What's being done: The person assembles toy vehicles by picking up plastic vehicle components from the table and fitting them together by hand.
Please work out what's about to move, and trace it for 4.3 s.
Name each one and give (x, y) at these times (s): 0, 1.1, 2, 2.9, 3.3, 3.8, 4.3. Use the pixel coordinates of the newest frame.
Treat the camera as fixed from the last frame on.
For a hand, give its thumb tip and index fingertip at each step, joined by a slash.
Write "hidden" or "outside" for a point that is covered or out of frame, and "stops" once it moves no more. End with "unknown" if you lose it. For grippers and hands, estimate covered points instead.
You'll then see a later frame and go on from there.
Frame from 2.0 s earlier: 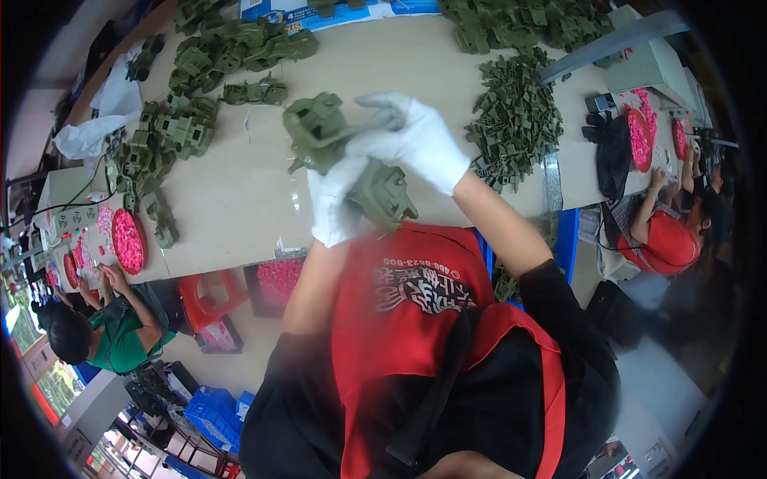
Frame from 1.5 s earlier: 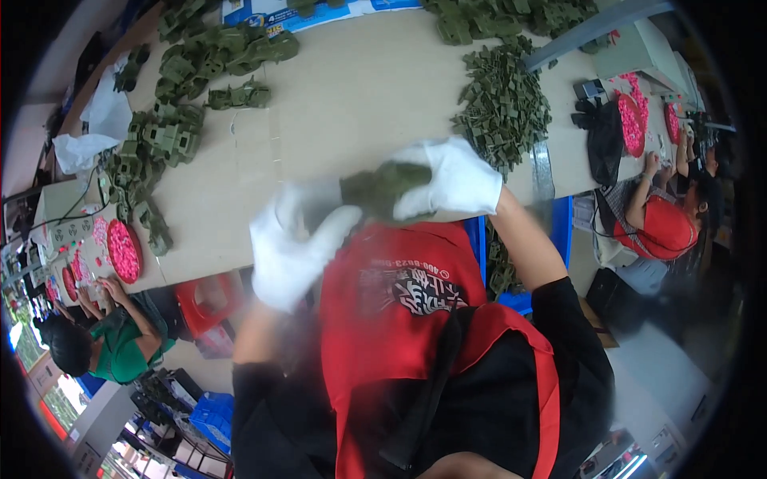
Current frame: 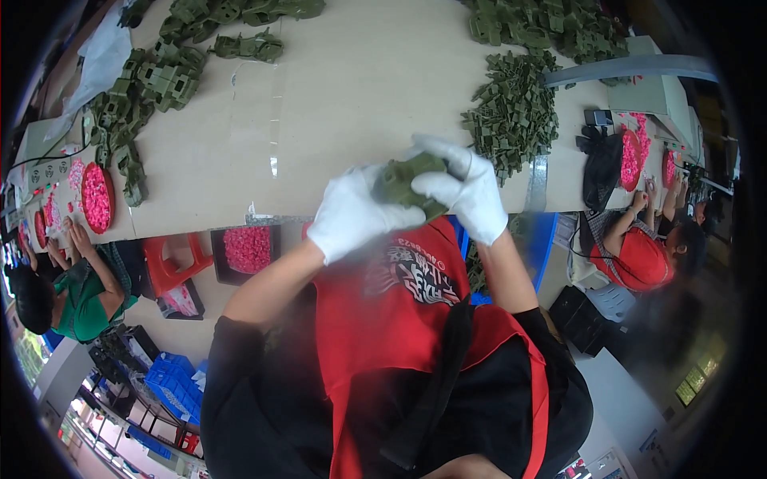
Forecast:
green toy vehicle body: (410, 186) (382, 213) (422, 165) (568, 72) (586, 61) hidden hidden
left hand: (418, 216)/(396, 180) (387, 228)/(373, 183) (410, 170)/(407, 132) (403, 126)/(397, 118) (396, 130)/(391, 122) (224, 127)/(201, 133) (187, 85)/(192, 80)
right hand: (419, 190)/(414, 153) (388, 219)/(378, 193) (425, 209)/(423, 157) (605, 56)/(604, 51) (586, 65)/(581, 60) (527, 143)/(524, 141) (384, 173)/(381, 161)

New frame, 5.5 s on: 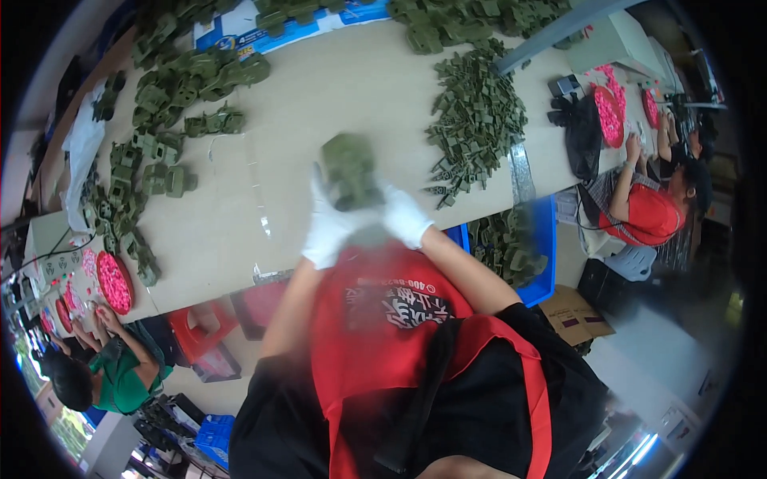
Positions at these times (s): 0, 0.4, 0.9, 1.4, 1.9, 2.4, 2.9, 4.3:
green toy vehicle half shell: (348, 177) (319, 191) (322, 186) (323, 206) (342, 211) (338, 213) stops
green toy vehicle matching half shell: (357, 174) (389, 149) (368, 155) stops
small green plastic part: hidden hidden hidden (435, 131) (370, 177) (360, 171) (356, 167) hidden
left hand: (373, 207)/(319, 166) (317, 226)/(321, 175) (336, 172)/(337, 160) (328, 181)/(338, 176) (360, 197)/(338, 163) (363, 202)/(343, 169) (368, 198)/(342, 169) (357, 228)/(347, 202)
right hand: (361, 211)/(366, 175) (372, 184)/(388, 169) (425, 143)/(424, 141) (433, 120)/(444, 115) (366, 154)/(365, 162) (375, 176)/(375, 166) (363, 174)/(372, 169) (385, 234)/(392, 227)

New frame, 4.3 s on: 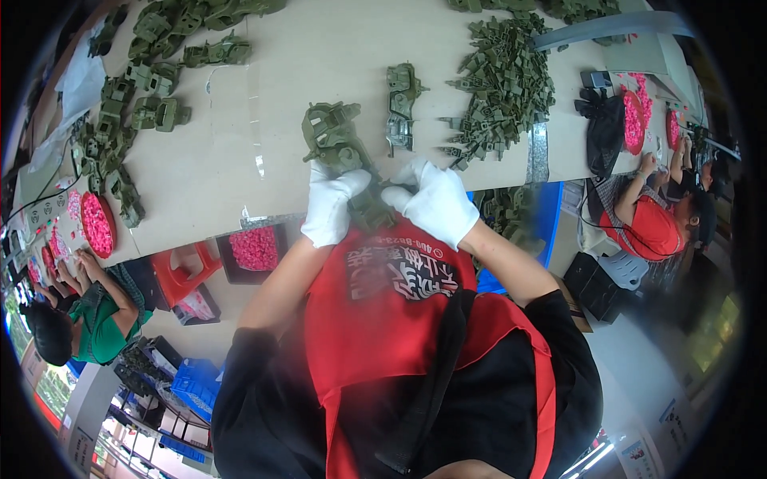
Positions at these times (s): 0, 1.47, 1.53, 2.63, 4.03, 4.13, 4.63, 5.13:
green toy vehicle half shell: (348, 164) (304, 152) (298, 150) (308, 134) (394, 203) (391, 202) (383, 189) (361, 198)
green toy vehicle matching half shell: (401, 105) (380, 86) (375, 79) (304, 120) (387, 209) (384, 206) (362, 180) (337, 202)
left hand: (362, 179)/(353, 148) (312, 152)/(303, 128) (301, 152)/(294, 129) (312, 121)/(312, 85) (404, 232)/(381, 184) (406, 229)/(383, 183) (361, 209)/(330, 149) (374, 221)/(357, 172)
right hand: (392, 189)/(400, 183) (374, 108)/(395, 96) (366, 112)/(388, 94) (343, 116)/(339, 76) (409, 220)/(393, 173) (405, 218)/(392, 170) (455, 174)/(448, 143) (362, 216)/(355, 172)

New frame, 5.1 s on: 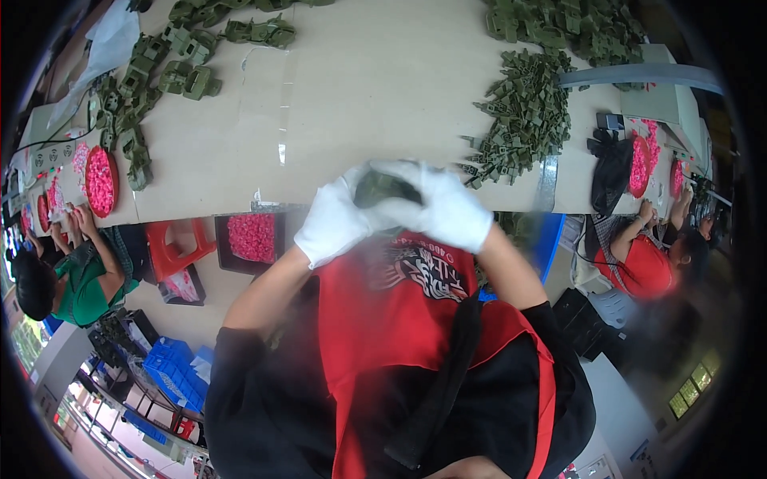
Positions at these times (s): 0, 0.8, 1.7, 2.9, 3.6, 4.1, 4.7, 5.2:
green toy vehicle half shell: (386, 194) (411, 174) (522, 46) hidden hidden hidden hidden hidden
green toy vehicle matching half shell: (388, 182) (418, 165) (527, 43) hidden hidden hidden hidden hidden
green toy vehicle half shell: (187, 80) (187, 80) (187, 80) (198, 83) (336, 134) (369, 138) (400, 141) (400, 149)
green toy vehicle matching half shell: hidden hidden hidden (199, 77) (367, 127) (402, 87) stops
small green plastic part: hidden hidden hidden hidden hidden (481, 103) (433, 115) (421, 110)
left hand: (397, 218)/(384, 170) (413, 191)/(407, 137) (526, 76)/(513, 51) (208, 93)/(201, 98) (344, 164)/(333, 117) (352, 114)/(376, 114) (404, 136)/(401, 98) (415, 149)/(405, 113)
right hand: (386, 211)/(384, 169) (406, 212)/(420, 145) (514, 78)/(531, 74) (394, 185)/(393, 153) (379, 149)/(372, 129) (486, 108)/(487, 107) (439, 124)/(438, 100) (428, 114)/(437, 113)

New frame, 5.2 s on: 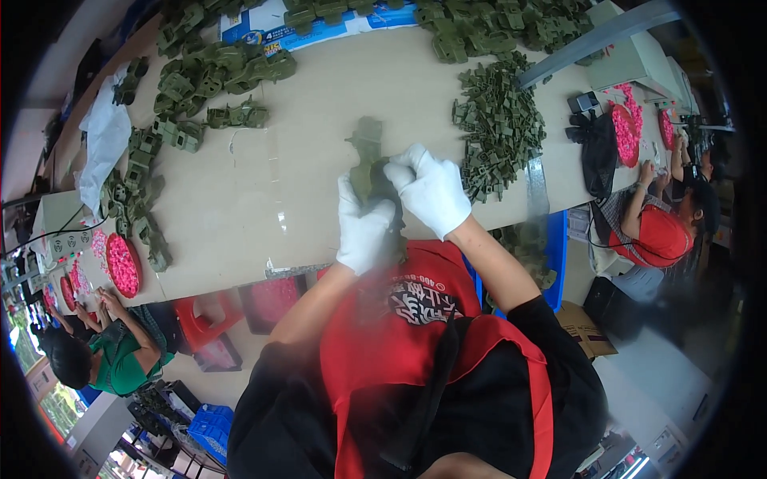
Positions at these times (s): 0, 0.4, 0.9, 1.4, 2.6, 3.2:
green toy vehicle half shell: (376, 204) (379, 190) (357, 193) (345, 187) (292, 218) (292, 218)
small green plastic part: hidden hidden (439, 113) (381, 207) hidden hidden
left hand: (389, 201)/(372, 171) (392, 201)/(384, 167) (366, 202)/(365, 180) (361, 194)/(351, 173) (244, 189)/(211, 169) unknown
right hand: (392, 166)/(402, 161) (398, 164)/(405, 161) (438, 125)/(442, 117) (388, 215)/(396, 204) (385, 255)/(367, 236) (383, 136)/(364, 103)

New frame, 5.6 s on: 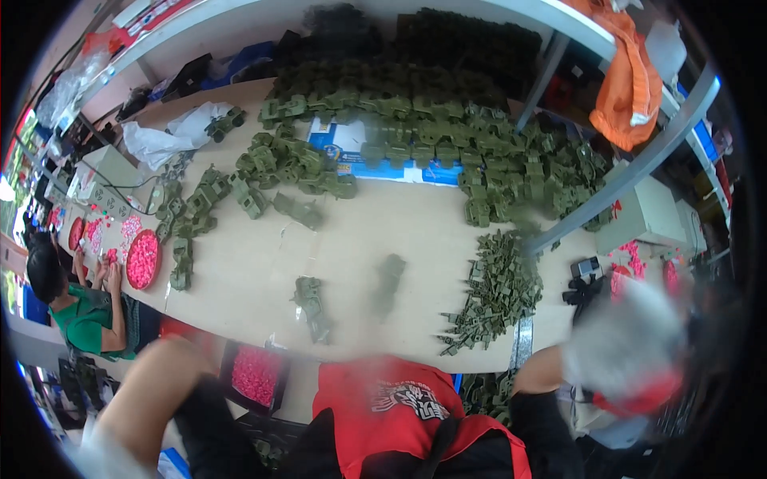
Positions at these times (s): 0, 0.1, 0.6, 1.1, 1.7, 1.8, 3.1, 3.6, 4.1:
green toy vehicle half shell: (313, 308) (313, 308) (325, 297) (361, 302) (348, 298) (346, 302) (353, 271) (372, 329) (379, 346)
green toy vehicle matching half shell: (388, 284) (388, 284) (390, 283) (384, 298) (367, 293) (365, 300) (361, 262) (380, 319) (386, 336)
right hand: (478, 257)/(478, 246) (446, 260)/(451, 248) (397, 276)/(403, 269) (403, 303)/(403, 286) (386, 306)/(382, 285) (381, 306)/(377, 285) (376, 302)/(386, 264) (380, 338)/(378, 295) (380, 346)/(377, 315)

